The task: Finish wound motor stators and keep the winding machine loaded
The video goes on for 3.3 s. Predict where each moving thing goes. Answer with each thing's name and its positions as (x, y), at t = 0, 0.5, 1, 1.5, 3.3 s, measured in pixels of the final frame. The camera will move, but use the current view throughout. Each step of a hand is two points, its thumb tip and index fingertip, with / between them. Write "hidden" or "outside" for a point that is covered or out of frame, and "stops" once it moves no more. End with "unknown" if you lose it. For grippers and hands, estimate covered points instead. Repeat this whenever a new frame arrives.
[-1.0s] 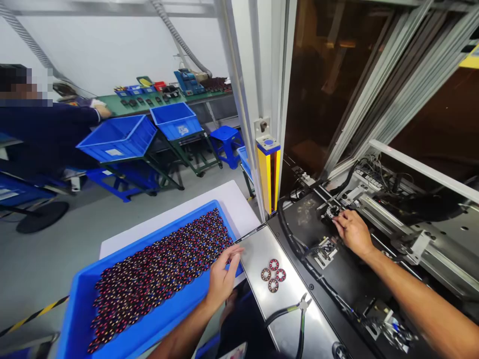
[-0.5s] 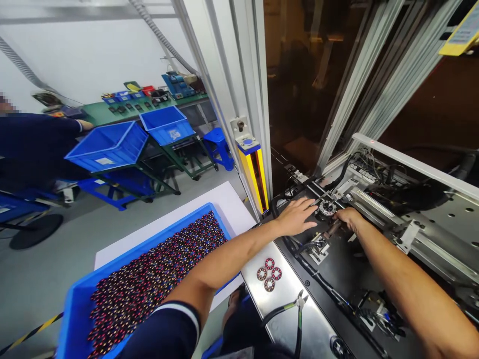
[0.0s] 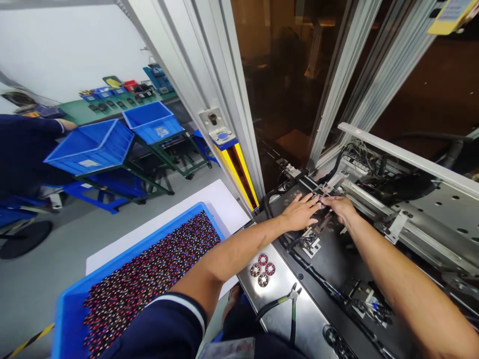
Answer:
left hand: (317, 222)/(322, 207) (310, 220)/(321, 209) (362, 273)/(363, 251) (362, 270)/(372, 250) outside/(456, 329)
right hand: (321, 192)/(322, 195) (388, 267)/(386, 265) (369, 251)/(374, 252) (371, 234)/(371, 237) (442, 287)/(445, 289)

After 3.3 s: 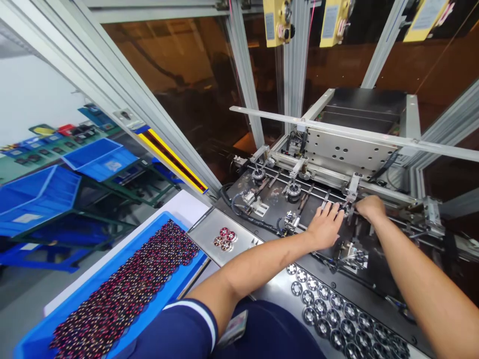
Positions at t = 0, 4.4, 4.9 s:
copper-wound motor stator: (218, 241) (219, 237) (190, 248)
left hand: (338, 235)/(343, 213) (220, 244)/(214, 227) (195, 252)/(182, 236)

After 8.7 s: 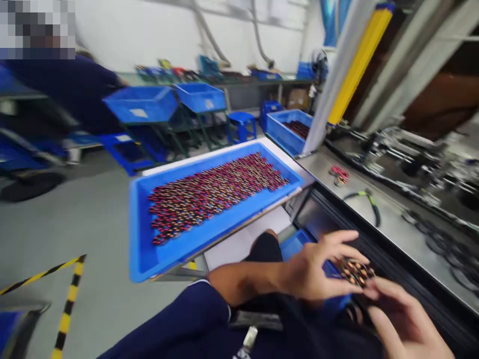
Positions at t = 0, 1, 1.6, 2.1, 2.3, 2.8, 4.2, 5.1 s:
copper-wound motor stator: (356, 271) (369, 309) (373, 318) (374, 313) (374, 305) (373, 314) (388, 335) (403, 326)
left hand: (367, 314)/(359, 240) (375, 337)/(372, 255) (378, 344)/(379, 259) (386, 351)/(375, 254) (385, 342)/(372, 249) (384, 350)/(381, 257) outside/(396, 288) outside/(404, 309)
right hand: (367, 310)/(378, 298) (382, 321)/(384, 324) (387, 322)/(389, 324) (409, 323)/(399, 322) (402, 339)/(388, 318) (393, 335)/(393, 342) outside (419, 340)/(427, 345)

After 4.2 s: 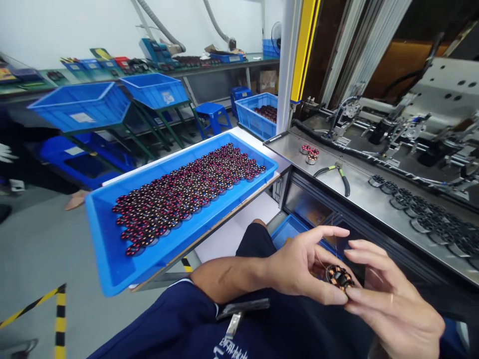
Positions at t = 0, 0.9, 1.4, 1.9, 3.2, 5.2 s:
copper-wound motor stator: (339, 277) (353, 268) (353, 264) (354, 266) (349, 267) hidden
left hand: (345, 323)/(350, 238) (355, 296)/(356, 254) (341, 282)/(343, 264) (353, 282)/(350, 259) (341, 268)/(349, 257) unknown
right hand: (348, 296)/(347, 296) (365, 275)/(369, 277) (366, 274)/(366, 281) (374, 283)/(370, 283) (366, 281)/(363, 276) unknown

